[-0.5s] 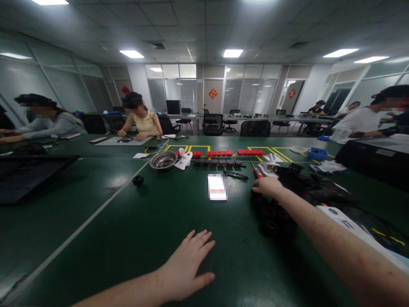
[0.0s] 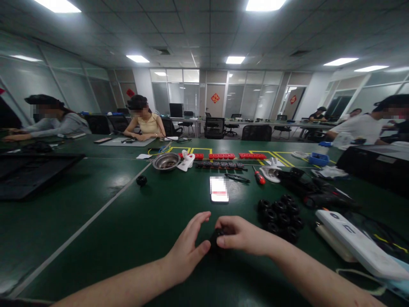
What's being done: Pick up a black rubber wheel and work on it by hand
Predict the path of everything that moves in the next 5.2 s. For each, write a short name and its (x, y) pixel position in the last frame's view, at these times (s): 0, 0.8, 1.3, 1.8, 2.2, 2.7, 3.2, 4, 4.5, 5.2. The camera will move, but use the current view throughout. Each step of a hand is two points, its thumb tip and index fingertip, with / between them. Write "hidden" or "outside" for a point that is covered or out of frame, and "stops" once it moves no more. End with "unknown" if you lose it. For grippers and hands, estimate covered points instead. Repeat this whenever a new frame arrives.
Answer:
black rubber wheel: (218, 240) (215, 216) (212, 220) (220, 218) stops
left hand: (210, 240)/(210, 214) (213, 209)/(213, 213) (209, 205)/(210, 216) (215, 208)/(217, 217) (216, 206)/(217, 218) (215, 208)/(218, 220) (218, 214)/(220, 217) (217, 210)/(218, 215) (219, 216)/(218, 211) (219, 217)/(218, 212)
right hand: (215, 242)/(216, 238) (216, 214)/(216, 214) (212, 230)/(210, 211) (219, 223)/(217, 213) (220, 228)/(221, 204) (223, 230)/(217, 208) (223, 215)/(221, 217) (222, 222)/(219, 212) (223, 218)/(222, 206) (224, 215)/(223, 204)

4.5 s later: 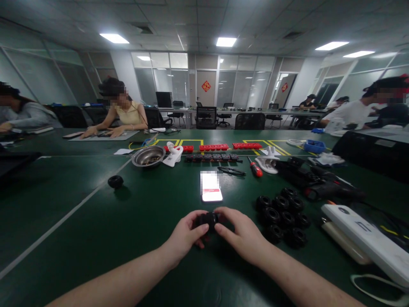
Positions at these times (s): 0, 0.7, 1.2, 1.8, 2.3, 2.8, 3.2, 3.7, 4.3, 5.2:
left hand: (210, 225)/(209, 217) (210, 226)/(210, 218) (206, 217)/(208, 216) (209, 221)/(210, 216) (205, 216)/(207, 214) (207, 218)/(210, 220) (210, 224)/(210, 215) (207, 217)/(209, 224) stops
right hand: (215, 228)/(214, 211) (217, 224)/(215, 208) (213, 234)/(211, 217) (214, 224)/(220, 232) (214, 227)/(217, 228) (217, 236)/(209, 214) (215, 221)/(219, 231) (219, 240)/(207, 212) (215, 237)/(214, 223) (218, 232)/(212, 216)

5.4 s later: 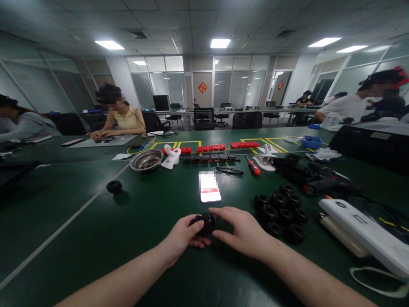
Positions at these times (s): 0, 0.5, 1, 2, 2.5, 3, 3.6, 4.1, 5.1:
left hand: (206, 220)/(208, 220) (208, 223)/(210, 222) (209, 229)/(208, 217) (208, 226)/(209, 218) (210, 230)/(209, 215) (208, 224)/(210, 220) (206, 221)/(208, 216) (209, 232)/(209, 217) (208, 228)/(209, 217)
right hand: (216, 231)/(210, 212) (213, 233)/(215, 228) (214, 221)/(221, 232) (213, 234)/(217, 230) (216, 225)/(220, 232) (214, 245)/(212, 224) (215, 236)/(213, 222) (212, 233)/(221, 232) (213, 231)/(221, 233)

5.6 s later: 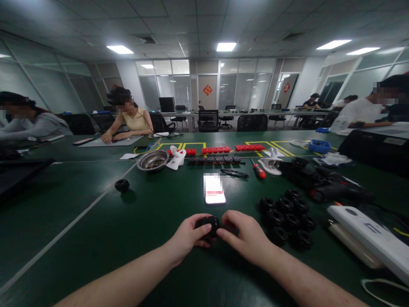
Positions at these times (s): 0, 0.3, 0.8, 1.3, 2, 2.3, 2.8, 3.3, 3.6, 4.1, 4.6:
right hand: (218, 232)/(223, 229) (218, 232)/(222, 232) (217, 232)/(222, 229) (218, 242)/(216, 220) (219, 239)/(216, 220) (218, 229)/(224, 233) (219, 240)/(215, 220) (219, 238)/(215, 221) (218, 238)/(215, 217) (218, 236)/(215, 222) (218, 230)/(221, 230)

